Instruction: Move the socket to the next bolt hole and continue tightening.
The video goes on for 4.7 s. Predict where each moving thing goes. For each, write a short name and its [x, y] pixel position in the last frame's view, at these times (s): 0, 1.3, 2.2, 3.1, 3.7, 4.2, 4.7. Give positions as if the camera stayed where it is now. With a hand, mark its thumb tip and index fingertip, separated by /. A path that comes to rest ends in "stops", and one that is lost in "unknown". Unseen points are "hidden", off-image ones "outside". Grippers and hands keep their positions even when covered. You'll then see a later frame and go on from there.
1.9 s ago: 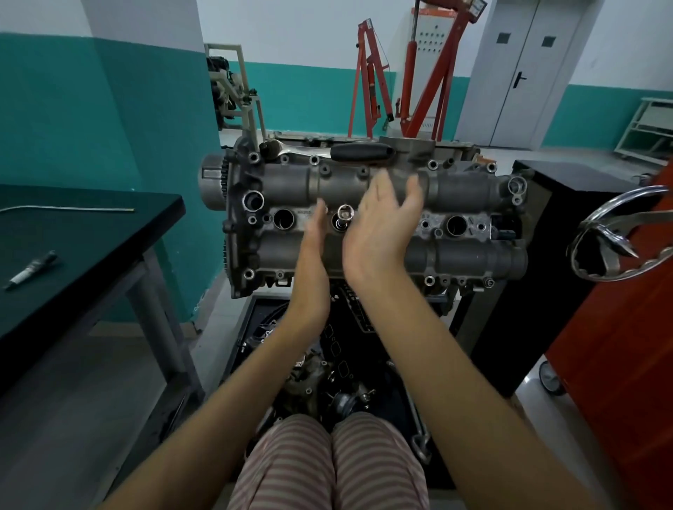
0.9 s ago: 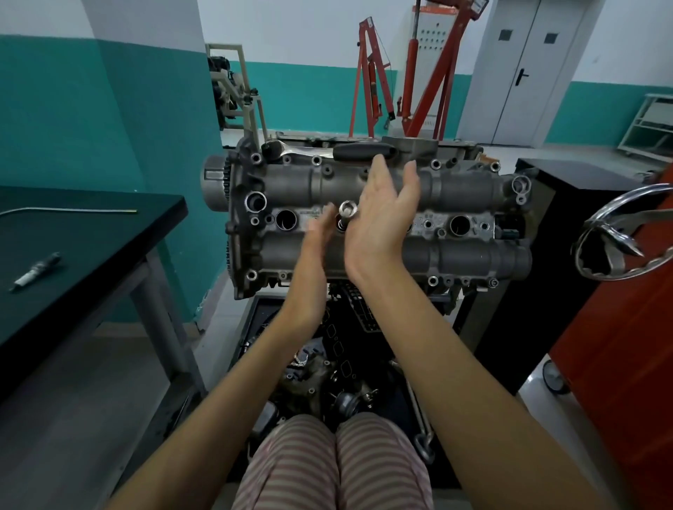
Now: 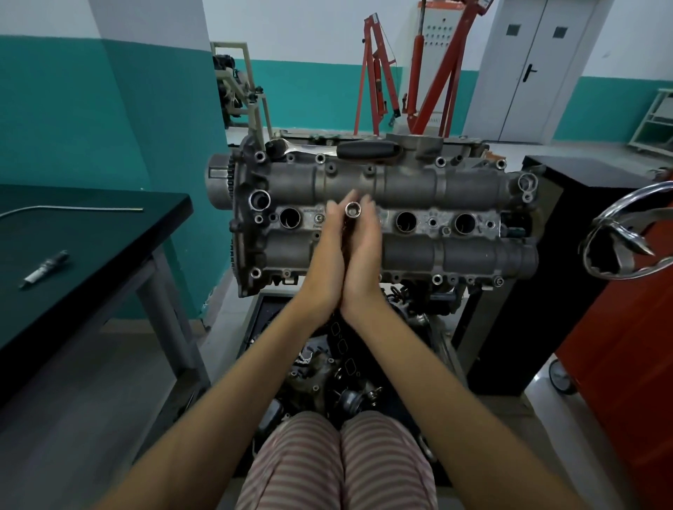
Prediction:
left hand: [337, 206]/[363, 197] [328, 209]/[340, 190] [351, 209]/[358, 190] [347, 159]/[361, 151] [338, 180]/[362, 175] [331, 196]/[353, 190] [325, 191]/[344, 183]
right hand: [353, 200]/[352, 194] [380, 163]/[367, 149] [386, 199]/[390, 193] [359, 202]/[382, 179] [339, 219]/[376, 191] [351, 220]/[334, 203] [370, 222]/[360, 205]

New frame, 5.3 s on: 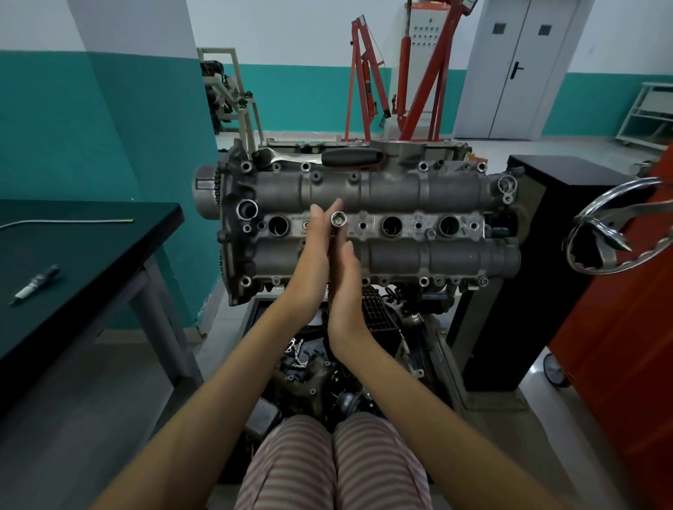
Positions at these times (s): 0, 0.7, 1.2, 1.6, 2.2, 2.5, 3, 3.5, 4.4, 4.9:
left hand: [315, 208]/[341, 201] [322, 230]/[341, 218] [321, 229]/[347, 217] [316, 212]/[339, 203] [322, 234]/[341, 218] [313, 205]/[330, 195] [309, 197]/[329, 186] [293, 201]/[306, 187] [324, 242]/[326, 221] [335, 248]/[331, 220]
right hand: [340, 241]/[326, 221] [354, 201]/[325, 193] [356, 206]/[331, 196] [336, 237]/[307, 223] [361, 186]/[337, 184] [344, 231]/[327, 216] [348, 233]/[336, 216] [344, 219]/[335, 206] [381, 154]/[361, 148] [397, 147]/[372, 142]

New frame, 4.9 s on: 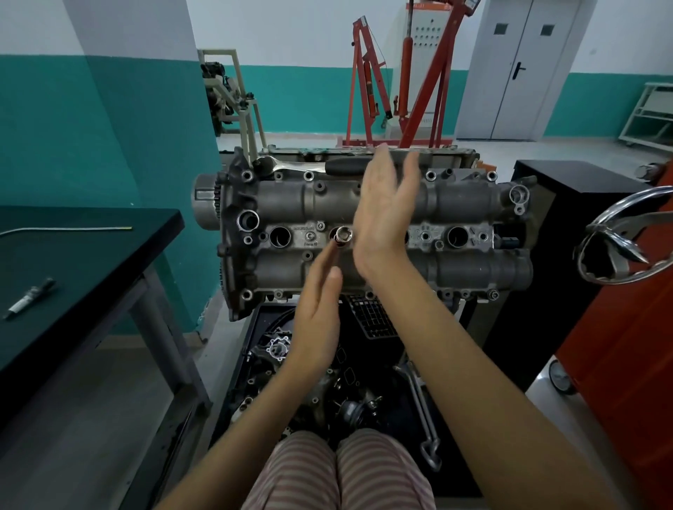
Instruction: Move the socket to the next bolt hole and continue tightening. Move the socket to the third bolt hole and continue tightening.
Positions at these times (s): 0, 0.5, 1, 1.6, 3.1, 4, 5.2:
chrome socket with long extension bar: [344, 234] [346, 223] [359, 268] [383, 312] [150, 310] [47, 356] [422, 275]
spark plug: hidden hidden hidden hidden [103, 219] [29, 291] hidden
left hand: [340, 263]/[336, 233] [355, 227]/[351, 220] [346, 274]/[350, 237] [329, 216]/[327, 245] [107, 238]/[115, 238] [5, 278]/[1, 268] [418, 232]/[397, 243]
right hand: [405, 158]/[378, 151] [354, 233]/[334, 249] [334, 237]/[332, 242] [348, 244]/[334, 275] [116, 224]/[100, 234] [28, 278]/[16, 288] [392, 228]/[384, 222]

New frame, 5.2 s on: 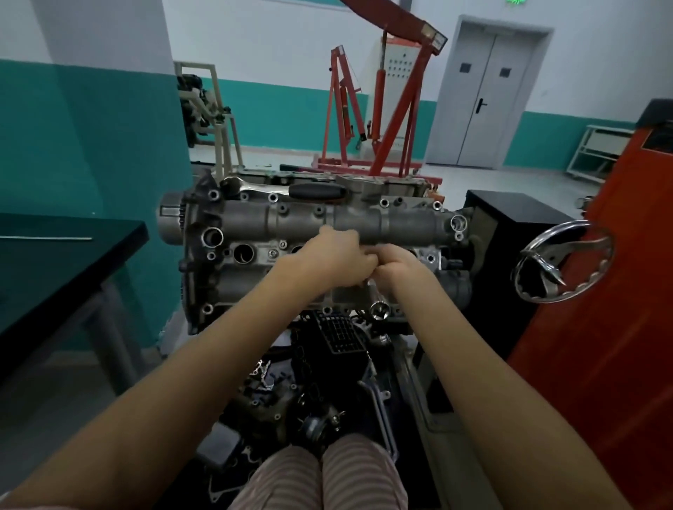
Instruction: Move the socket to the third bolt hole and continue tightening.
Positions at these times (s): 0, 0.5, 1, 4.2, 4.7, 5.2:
chrome socket with long extension bar: [373, 292] [394, 253] [369, 253] [370, 252] [367, 250] [369, 255]
left hand: [370, 253]/[352, 263] [409, 239]/[385, 261] [387, 262]/[372, 242] [362, 259]/[366, 228] [367, 259]/[367, 219] [379, 264]/[370, 220]

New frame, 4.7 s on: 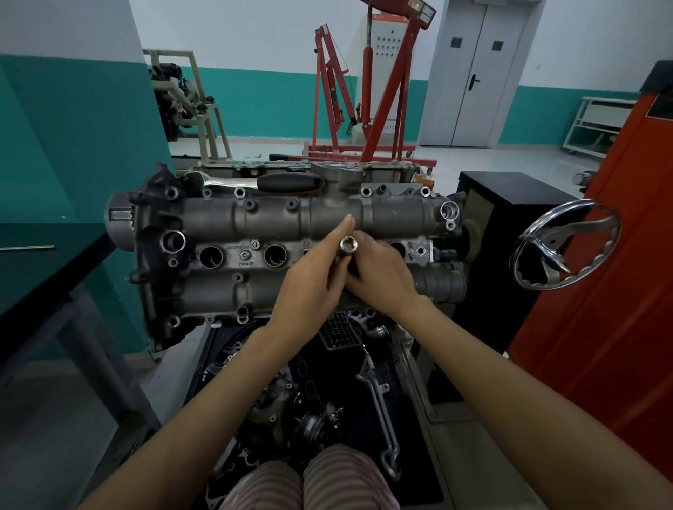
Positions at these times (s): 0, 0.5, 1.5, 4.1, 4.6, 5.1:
left hand: [347, 256]/[345, 212] [361, 262]/[348, 212] [352, 252]/[324, 260] [353, 246]/[328, 258] [353, 250]/[326, 262] [348, 253]/[328, 261]

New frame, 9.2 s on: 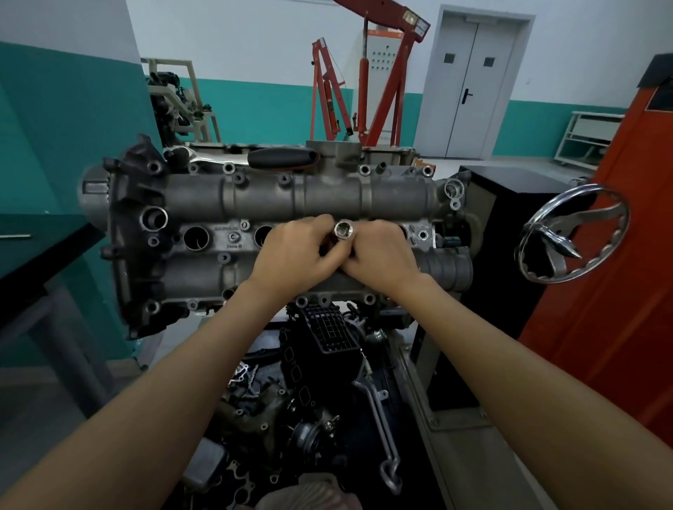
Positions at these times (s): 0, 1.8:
right hand: [325, 245]/[332, 240] [335, 240]/[347, 238]

